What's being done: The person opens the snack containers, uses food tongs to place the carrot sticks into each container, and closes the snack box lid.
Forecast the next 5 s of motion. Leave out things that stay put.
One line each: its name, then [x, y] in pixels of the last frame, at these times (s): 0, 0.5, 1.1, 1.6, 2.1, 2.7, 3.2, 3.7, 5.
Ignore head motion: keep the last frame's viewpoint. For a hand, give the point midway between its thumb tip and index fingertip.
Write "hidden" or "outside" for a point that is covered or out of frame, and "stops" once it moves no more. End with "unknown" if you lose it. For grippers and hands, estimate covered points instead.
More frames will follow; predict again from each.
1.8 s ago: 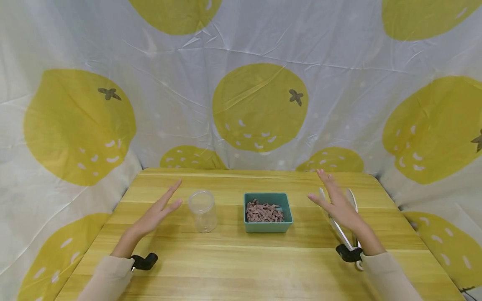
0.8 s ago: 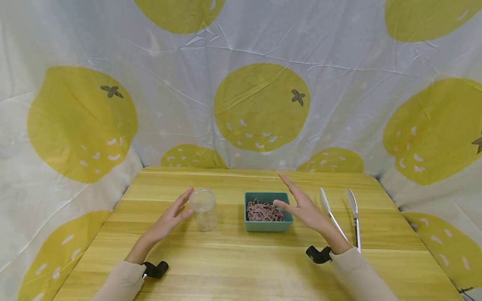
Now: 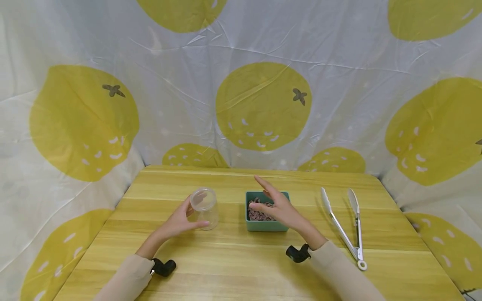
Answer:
clear plastic jar: [205, 212] [205, 211] [210, 209] [216, 208] [222, 208] [224, 208] [226, 208] stops
clear round jar lid: [203, 199] [203, 199] [211, 195] [221, 196] [230, 198] [235, 200] [238, 202] stops
left hand: [200, 207] [203, 207] [209, 204] [216, 203] [222, 205] [225, 206] stops
right hand: [249, 190] [245, 190] [242, 190] [236, 194] [232, 198] [229, 199] [229, 199] [229, 203] [231, 205]

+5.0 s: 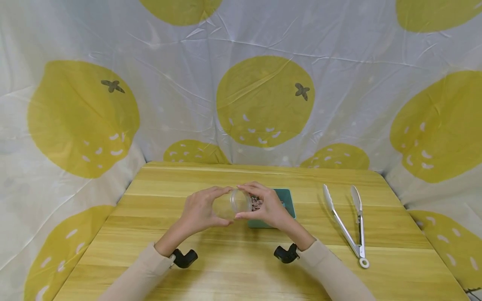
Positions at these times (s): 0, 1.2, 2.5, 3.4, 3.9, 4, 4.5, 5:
right hand: [231, 203] [234, 201] [236, 202] [234, 195] stops

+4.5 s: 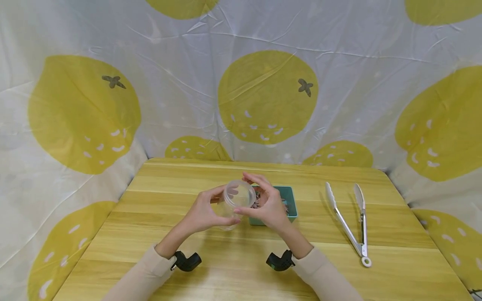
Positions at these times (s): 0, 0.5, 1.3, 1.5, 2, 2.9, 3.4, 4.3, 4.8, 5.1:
clear round jar lid: [240, 195] [239, 195] [240, 196] [240, 197] [241, 198] [240, 196] [242, 196] [242, 199] [244, 203] [246, 205]
left hand: [233, 204] [232, 204] [233, 206] [233, 206] [235, 208] [235, 205] [235, 206] [235, 208] [237, 215] [237, 217]
right hand: [234, 191] [234, 193] [234, 196] [234, 197] [233, 198] [235, 195] [236, 196] [236, 198] [238, 204] [240, 207]

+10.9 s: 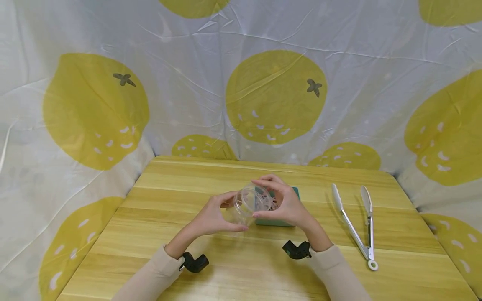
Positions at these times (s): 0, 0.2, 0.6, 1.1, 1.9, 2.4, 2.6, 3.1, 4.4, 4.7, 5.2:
clear plastic jar: [240, 210] [238, 210] [234, 208] [233, 204] stops
clear round jar lid: [256, 199] [257, 199] [259, 200] [258, 207] [252, 233] [249, 250] [248, 258] [246, 270] [245, 275] stops
left hand: [241, 212] [240, 211] [236, 204] [234, 201] [228, 196] stops
right hand: [248, 199] [249, 200] [250, 202] [250, 209] [242, 236] [239, 255] [239, 263] [237, 276] [235, 282] [234, 282] [234, 277]

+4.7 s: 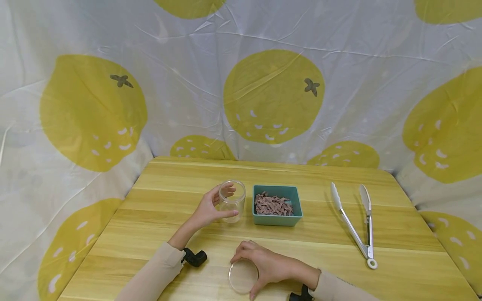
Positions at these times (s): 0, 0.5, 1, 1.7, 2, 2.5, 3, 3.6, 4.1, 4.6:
right hand: [234, 283] [233, 277] [241, 265] [277, 231] [294, 218] [326, 198] [359, 193] [359, 201] [354, 209] [352, 212]

